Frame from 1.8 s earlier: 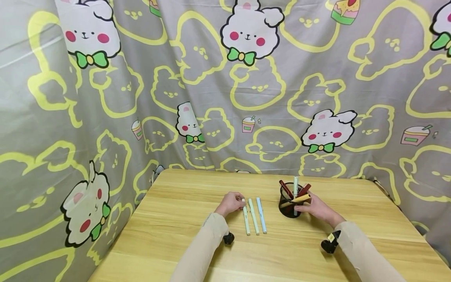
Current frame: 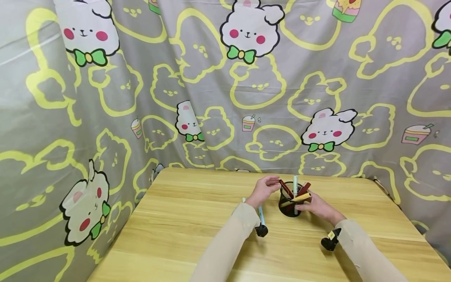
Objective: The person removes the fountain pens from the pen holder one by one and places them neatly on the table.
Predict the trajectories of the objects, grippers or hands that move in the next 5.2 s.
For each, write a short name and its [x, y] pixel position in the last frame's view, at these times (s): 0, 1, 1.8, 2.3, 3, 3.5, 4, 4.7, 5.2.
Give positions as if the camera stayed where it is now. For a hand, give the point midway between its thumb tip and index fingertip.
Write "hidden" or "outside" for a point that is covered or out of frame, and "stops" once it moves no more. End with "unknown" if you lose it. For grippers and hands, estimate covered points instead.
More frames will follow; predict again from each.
dark red fountain pen: [288, 192] [288, 193] [281, 183] [270, 176] [246, 187] [237, 194] [234, 200] [234, 205] [235, 209]
left hand: [282, 182] [283, 183] [276, 169] [264, 162] [242, 169] [237, 176] [234, 182] [232, 186] [233, 192]

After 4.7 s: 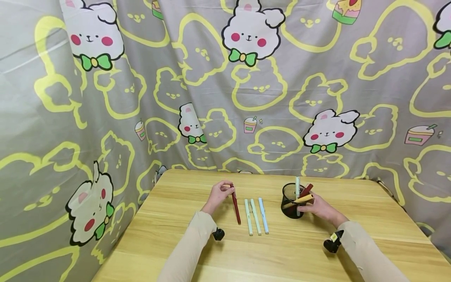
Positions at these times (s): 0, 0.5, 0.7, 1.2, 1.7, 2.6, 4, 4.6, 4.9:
dark red fountain pen: [236, 206] [236, 210] [238, 212] [244, 217] [242, 217] [240, 218] [240, 212] stops
left hand: [234, 188] [235, 193] [237, 196] [241, 201] [241, 202] [240, 204] [252, 192] [257, 193] [260, 191]

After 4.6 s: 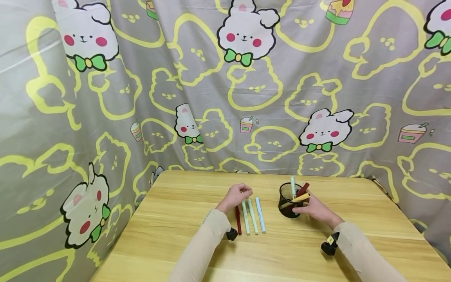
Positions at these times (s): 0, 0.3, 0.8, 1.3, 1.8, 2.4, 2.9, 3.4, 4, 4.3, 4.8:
pale green fountain pen: [294, 193] [294, 193] [294, 193] [294, 193] [289, 194] [287, 195] [284, 189] [277, 181] [245, 186] [231, 198] [224, 208]
left hand: [253, 193] [256, 191] [271, 182] [283, 178] [287, 180] [285, 182] [279, 175] [267, 166] [236, 169] [225, 179] [218, 189]

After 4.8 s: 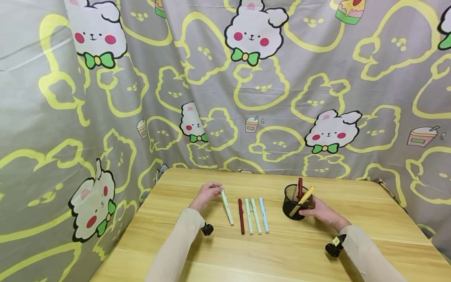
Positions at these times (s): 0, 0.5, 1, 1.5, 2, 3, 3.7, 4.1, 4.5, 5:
left hand: [222, 188] [224, 194] [227, 198] [229, 200] [230, 201] [230, 201] [247, 185] [271, 179] [288, 180] [295, 180]

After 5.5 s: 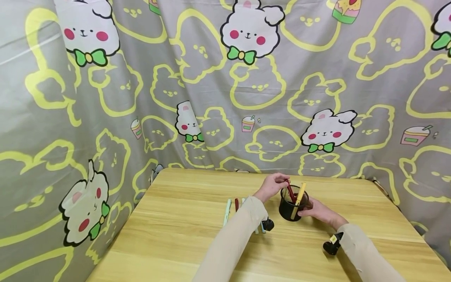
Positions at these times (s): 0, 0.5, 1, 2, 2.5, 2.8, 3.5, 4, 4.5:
dark red fountain pen: [292, 194] [291, 193] [286, 188] [260, 182] [242, 190] [232, 192] [216, 211] [218, 214] [216, 215]
left hand: [292, 182] [291, 178] [284, 171] [255, 161] [238, 170] [228, 175] [215, 193] [217, 198] [218, 198]

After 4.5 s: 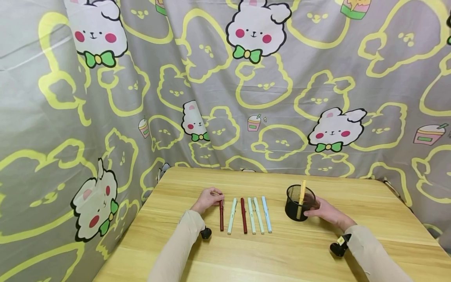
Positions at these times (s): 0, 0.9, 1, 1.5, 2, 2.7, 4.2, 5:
left hand: [224, 197] [225, 199] [225, 199] [227, 200] [228, 201] [227, 202] [242, 184] [280, 182]

